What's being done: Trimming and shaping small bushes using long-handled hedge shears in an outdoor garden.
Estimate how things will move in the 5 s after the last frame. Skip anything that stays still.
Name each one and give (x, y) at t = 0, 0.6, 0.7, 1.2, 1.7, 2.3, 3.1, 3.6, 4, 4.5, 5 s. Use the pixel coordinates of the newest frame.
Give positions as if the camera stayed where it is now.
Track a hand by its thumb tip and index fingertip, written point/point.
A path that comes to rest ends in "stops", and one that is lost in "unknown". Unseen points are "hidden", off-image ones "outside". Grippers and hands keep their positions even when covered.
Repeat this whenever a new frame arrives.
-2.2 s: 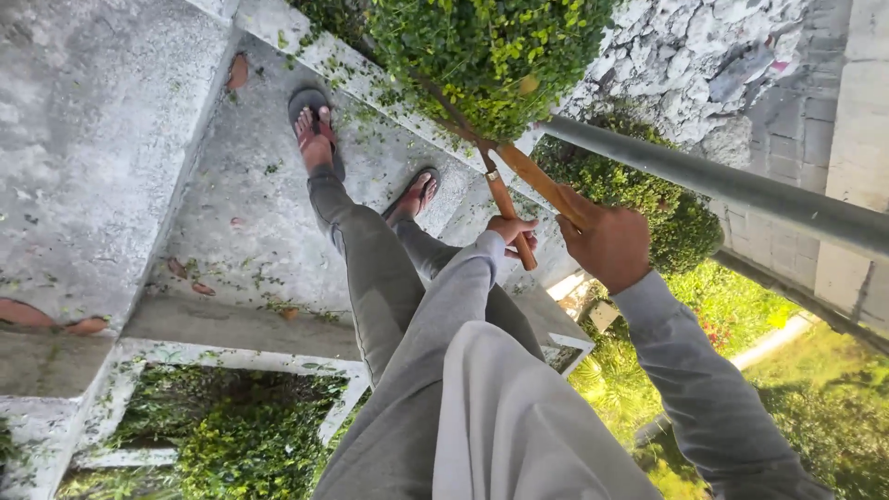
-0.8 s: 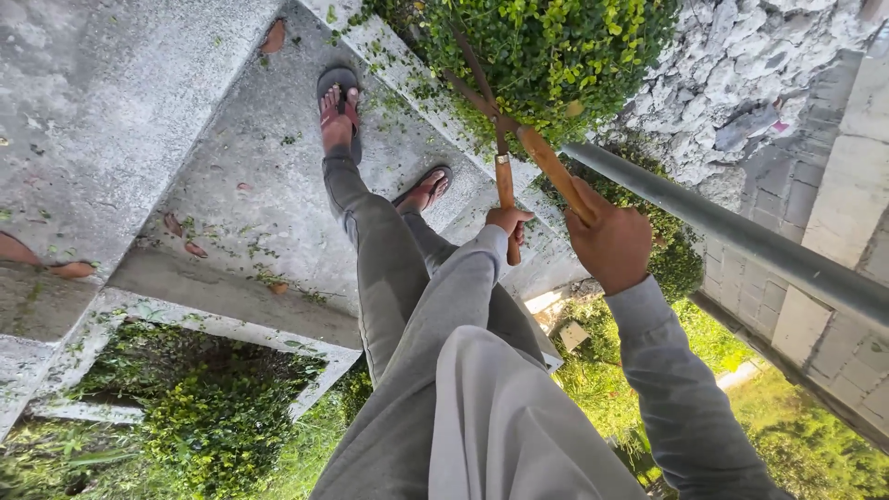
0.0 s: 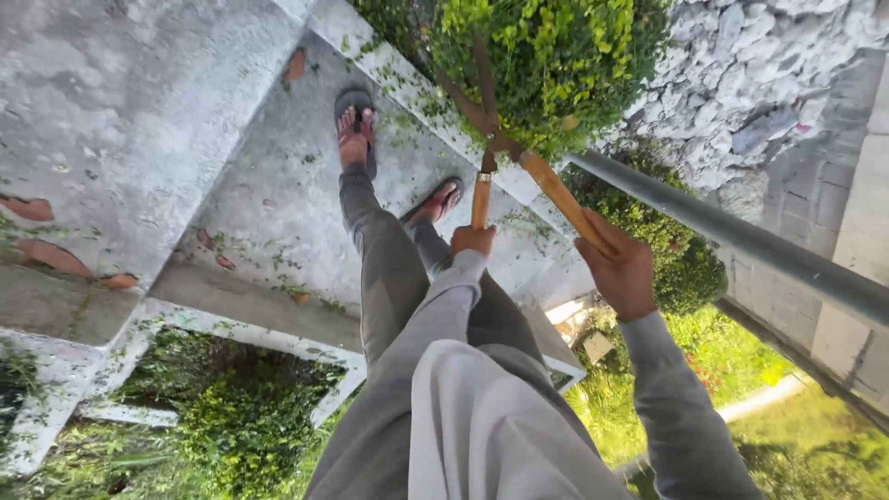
wooden-handled hedge shears: (495, 137) (483, 110) (487, 109) (525, 95) (542, 62) (533, 82) (517, 71) outside outside outside outside
left hand: (501, 221)/(485, 228) (512, 198)/(508, 216) (488, 209)/(485, 223) (476, 195)/(460, 190) (513, 168)/(500, 186) (470, 170)/(450, 183) (454, 162)/(436, 172) (439, 39)/(448, 33) (467, 77)/(463, 70) (485, 48)/(465, 45) (489, 39)/(477, 33)
right hand: (577, 237)/(582, 205) (542, 212)/(554, 177) (567, 213)/(575, 177) (615, 214)/(624, 183) (612, 182)/(621, 154) (611, 201)/(616, 176) (615, 178)/(617, 153) outside (554, 39)/(563, 16) (589, 47)/(590, 22) (546, 80)/(568, 41)

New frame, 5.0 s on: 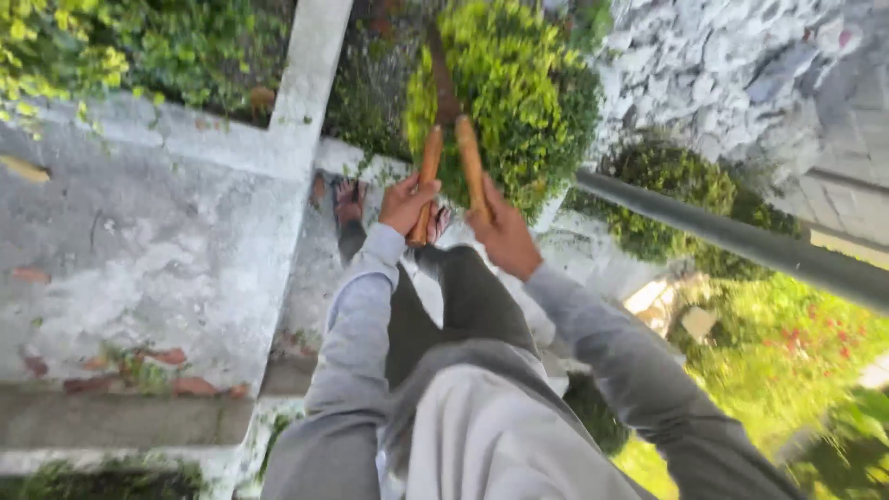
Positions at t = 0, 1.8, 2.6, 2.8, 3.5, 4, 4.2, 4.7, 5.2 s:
wooden-handled hedge shears: (447, 108) (423, 13) (533, 19) (538, 9) (522, 172) (507, 329) (521, 372) (491, 350) (453, 231)
left hand: (440, 188)/(434, 177) (362, 66)/(389, 64) (464, 20)/(468, 36) (476, 17)/(479, 32) (384, 204)/(408, 177) (377, 310)/(377, 304) (302, 268)/(307, 255) (396, 374)/(393, 300) (397, 267)/(384, 255)
right hand: (483, 216)/(495, 178) (533, 49)/(543, 64) (681, 47)/(664, 69) (681, 36)/(667, 43) (646, 327)/(637, 331) (488, 433)/(488, 433) (485, 455)/(485, 463) (481, 424)/(491, 421) (469, 309)/(477, 308)

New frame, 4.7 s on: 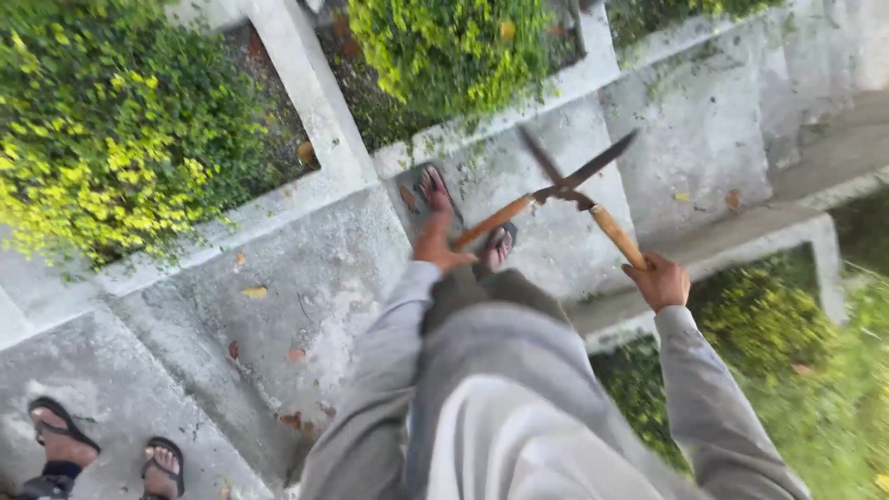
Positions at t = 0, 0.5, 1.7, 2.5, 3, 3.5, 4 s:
wooden-handled hedge shears: (564, 190) (493, 138) (479, 112) (508, 115) (509, 106) (546, 74) (551, 77)
left hand: (478, 256)/(438, 204) (475, 201)/(463, 202) (425, 178)/(420, 180) (449, 164)/(438, 158) (472, 191)/(466, 179) (512, 111)/(501, 95) (577, 151)/(550, 121)
right hand: (623, 268)/(640, 263) (553, 186)/(563, 180) (504, 185)/(511, 189) (497, 199)/(504, 203) (480, 189)/(482, 195) (541, 167)/(536, 179) (546, 172)/(534, 178)

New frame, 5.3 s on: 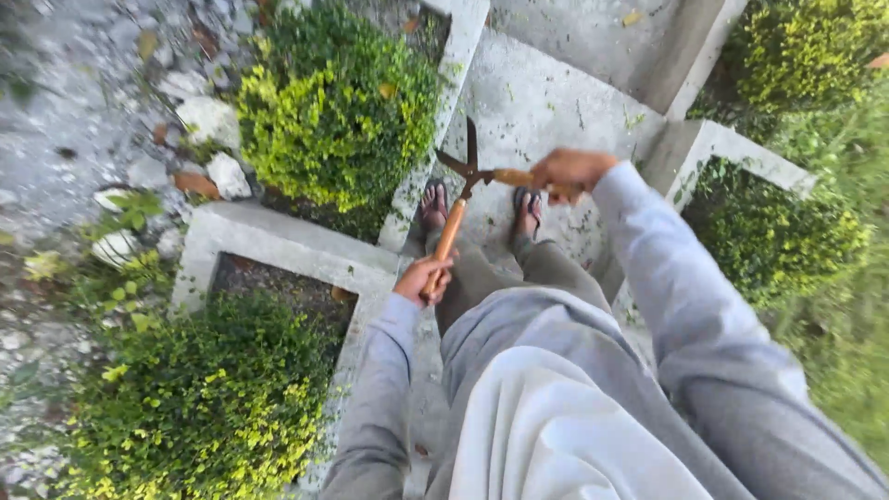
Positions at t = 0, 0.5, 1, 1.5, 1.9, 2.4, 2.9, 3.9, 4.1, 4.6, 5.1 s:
wooden-handled hedge shears: (474, 175) (433, 154) (426, 147) (435, 198) (413, 213) (441, 225) (533, 250) (456, 352) (453, 402) (443, 484) outside
left hand: (455, 259)/(453, 259) (412, 225)/(418, 215) (401, 220)/(408, 207) (407, 265)/(412, 250) (391, 272)/(398, 263) (433, 284)/(427, 266) (498, 308)/(482, 297) (426, 447)/(416, 437) (422, 496)/(412, 486) outside outside
right hand: (531, 186)/(530, 189) (452, 161)/(456, 165) (441, 154)/(450, 159) (478, 182)/(482, 189) (453, 189)/(456, 199) (495, 229)/(496, 235) (625, 273)/(628, 277) (567, 398)/(564, 401) (569, 458)/(568, 461) outside outside

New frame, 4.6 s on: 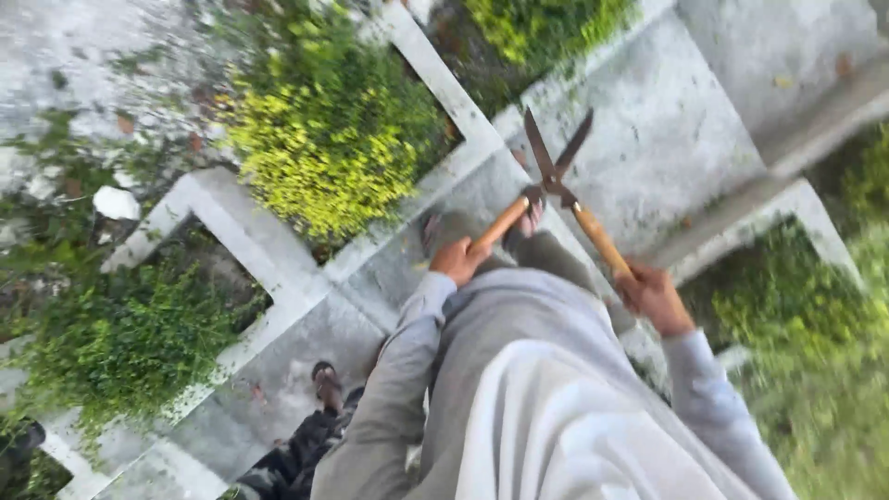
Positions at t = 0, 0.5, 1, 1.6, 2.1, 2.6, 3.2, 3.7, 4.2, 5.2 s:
wooden-handled hedge shears: (551, 185) (353, 176) (281, 123) (301, 106) (306, 86) (354, 178) (351, 183) (359, 178) (341, 110) (376, 95)
left hand: (490, 250)/(469, 244) (288, 230)/(295, 212) (264, 177)/(262, 161) (236, 127)/(242, 122) (278, 126)/(282, 117) (278, 180)/(285, 170) (286, 205)/(289, 189) (279, 199)/(286, 183) (325, 172)/(319, 155) (359, 144)/(353, 128)
right hand: (621, 277)/(617, 286) (438, 237)/(433, 241) (321, 184)/(324, 186) (362, 168)/(362, 170) (356, 149)/(348, 168) (405, 261)/(401, 260) (398, 255)/(397, 260) (412, 252)/(411, 262) (353, 190)/(356, 194) (397, 160)/(398, 167)

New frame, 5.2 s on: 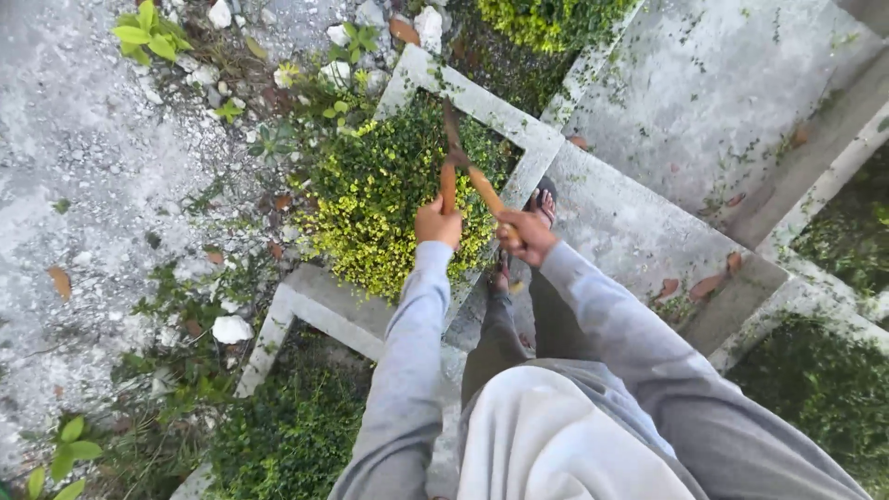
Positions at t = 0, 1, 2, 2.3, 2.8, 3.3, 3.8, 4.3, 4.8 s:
wooden-handled hedge shears: (456, 153) (460, 126) (487, 165) (497, 173) (469, 195) (430, 261) (420, 266) (400, 276) (374, 281)
left hand: (457, 210)/(442, 194) (485, 154)/(486, 164) (486, 132)/(486, 143) (523, 200)/(503, 190) (486, 299)/(477, 245) (429, 350)/(425, 358) (436, 355)/(429, 351) (435, 344)/(435, 350) (434, 345)/(437, 350)
right hand: (499, 210)/(501, 216) (500, 178)/(506, 187) (541, 219)/(541, 231) (520, 227)/(518, 236) (546, 270)/(542, 253) (515, 317)/(512, 302) (499, 336)/(495, 316) (471, 326)/(468, 303) (440, 351)/(439, 324)

